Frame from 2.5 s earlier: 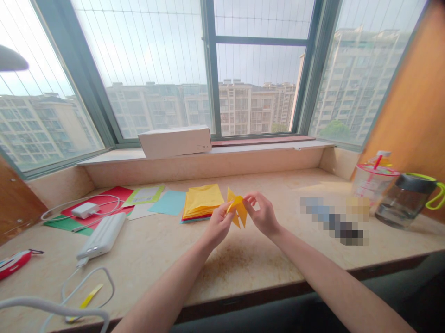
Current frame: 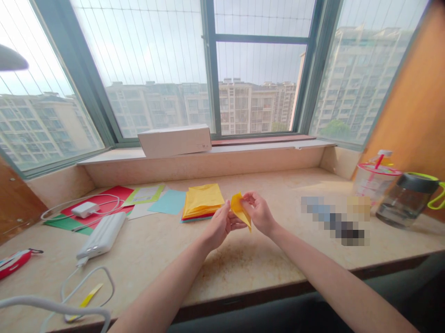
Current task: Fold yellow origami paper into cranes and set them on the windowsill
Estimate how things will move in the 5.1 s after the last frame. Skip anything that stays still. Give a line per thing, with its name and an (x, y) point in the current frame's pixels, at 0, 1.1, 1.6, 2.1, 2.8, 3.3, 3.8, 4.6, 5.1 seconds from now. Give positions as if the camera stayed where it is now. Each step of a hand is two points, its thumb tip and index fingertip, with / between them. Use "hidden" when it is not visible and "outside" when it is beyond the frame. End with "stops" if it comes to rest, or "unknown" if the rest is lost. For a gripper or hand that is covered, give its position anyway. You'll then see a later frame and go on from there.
folded yellow origami paper: (239, 208) (237, 213) (240, 213) (240, 208) (241, 206) (240, 205) (241, 203) (245, 200) (247, 198)
left hand: (231, 201)/(243, 209) (230, 203)/(241, 218) (239, 206)/(244, 219) (241, 205)/(245, 203) (240, 205)/(243, 212) (243, 211)/(239, 212) (239, 207)/(239, 217) (238, 206)/(238, 220) (240, 210)/(236, 202)
right hand: (242, 200)/(243, 200) (236, 206)/(237, 206) (238, 207)/(239, 209) (243, 199)/(234, 204) (246, 197)/(243, 207) (245, 196)/(241, 201) (248, 193)/(243, 193) (256, 186)/(251, 190) (257, 186)/(254, 190)

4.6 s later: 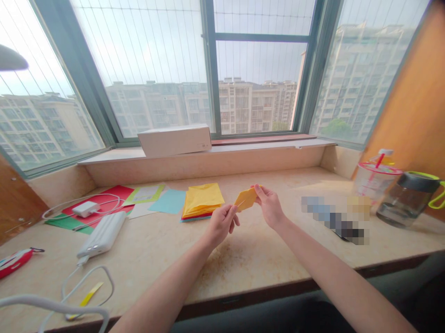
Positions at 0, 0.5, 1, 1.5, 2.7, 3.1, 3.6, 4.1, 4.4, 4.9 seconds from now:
left hand: (238, 206)/(238, 219) (240, 209)/(235, 201) (234, 206)/(232, 207) (228, 203)/(228, 203) (227, 203)/(226, 206) (230, 206)/(226, 217) (229, 205)/(228, 211) (228, 205)/(231, 207) (228, 205)/(230, 206) (227, 203)/(228, 212)

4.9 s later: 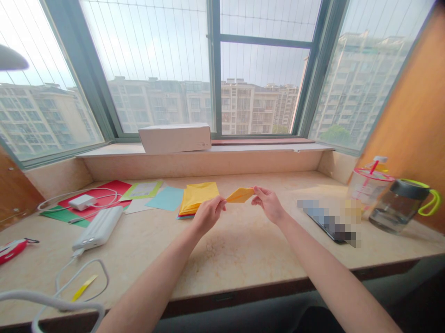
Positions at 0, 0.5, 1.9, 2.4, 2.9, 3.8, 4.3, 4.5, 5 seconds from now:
folded yellow origami paper: (240, 195) (240, 195) (242, 193) (226, 194) (228, 200) (229, 202) (230, 200) (231, 203) (232, 203)
left hand: (224, 201)/(225, 210) (225, 201)/(224, 211) (225, 201)/(224, 211) (224, 195)/(226, 202) (225, 199)/(227, 199) (232, 205)/(230, 196) (231, 202)/(232, 199) (232, 205)/(233, 204) (234, 207)/(233, 200)
right hand: (255, 188)/(249, 190) (255, 187)/(250, 191) (258, 186)/(253, 188) (236, 212)/(231, 204) (240, 204)/(234, 198) (235, 212)/(230, 211) (237, 210)/(233, 207) stops

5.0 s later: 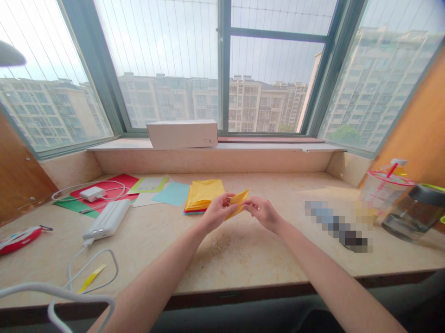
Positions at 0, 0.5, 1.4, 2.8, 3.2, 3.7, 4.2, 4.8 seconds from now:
folded yellow origami paper: (238, 201) (239, 200) (240, 200) (239, 200) (239, 200) (239, 201) (239, 204) (238, 212)
left hand: (241, 205)/(239, 198) (243, 206)/(243, 204) (244, 209)/(244, 209) (244, 205)/(245, 211) (245, 205)/(247, 210) (244, 205)/(246, 208) (240, 215)/(242, 214) (245, 219)/(246, 221)
right hand: (243, 207)/(241, 208) (242, 205)/(245, 207) (245, 203)/(245, 204) (245, 202)/(249, 192) (245, 200)/(249, 192) (246, 198)/(244, 194) (250, 195)/(250, 188) (243, 207)/(239, 205)

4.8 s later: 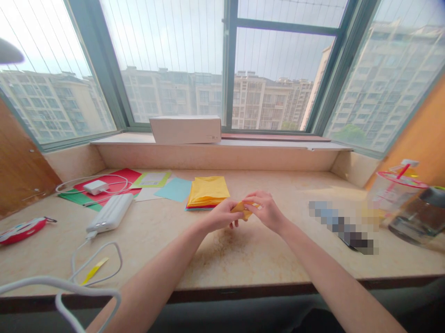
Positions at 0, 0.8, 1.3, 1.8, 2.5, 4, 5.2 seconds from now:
folded yellow origami paper: (241, 209) (241, 209) (241, 210) (241, 206) (242, 206) (239, 199) (240, 196)
left hand: (248, 217)/(249, 218) (248, 215)/(247, 216) (249, 216)/(247, 219) (247, 211)/(248, 215) (247, 206)/(249, 212) (247, 204)/(248, 206) (244, 201)/(241, 198)
right hand: (246, 205)/(242, 202) (246, 208)/(239, 205) (246, 209)/(241, 209) (248, 211)/(241, 209) (248, 209)/(241, 206) (247, 207)/(240, 204) (253, 197)/(248, 197)

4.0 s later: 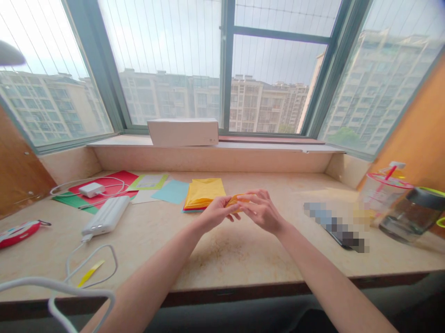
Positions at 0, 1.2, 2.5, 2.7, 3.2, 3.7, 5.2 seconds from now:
left hand: (243, 205)/(244, 208) (240, 203)/(237, 200) (237, 196)/(243, 193) (239, 199)/(244, 194) (243, 201)/(245, 195) (241, 200)/(242, 193) (244, 202)/(246, 201)
right hand: (243, 209)/(237, 205) (249, 198)/(245, 198) (244, 204)/(239, 201) (245, 200)/(243, 200) stops

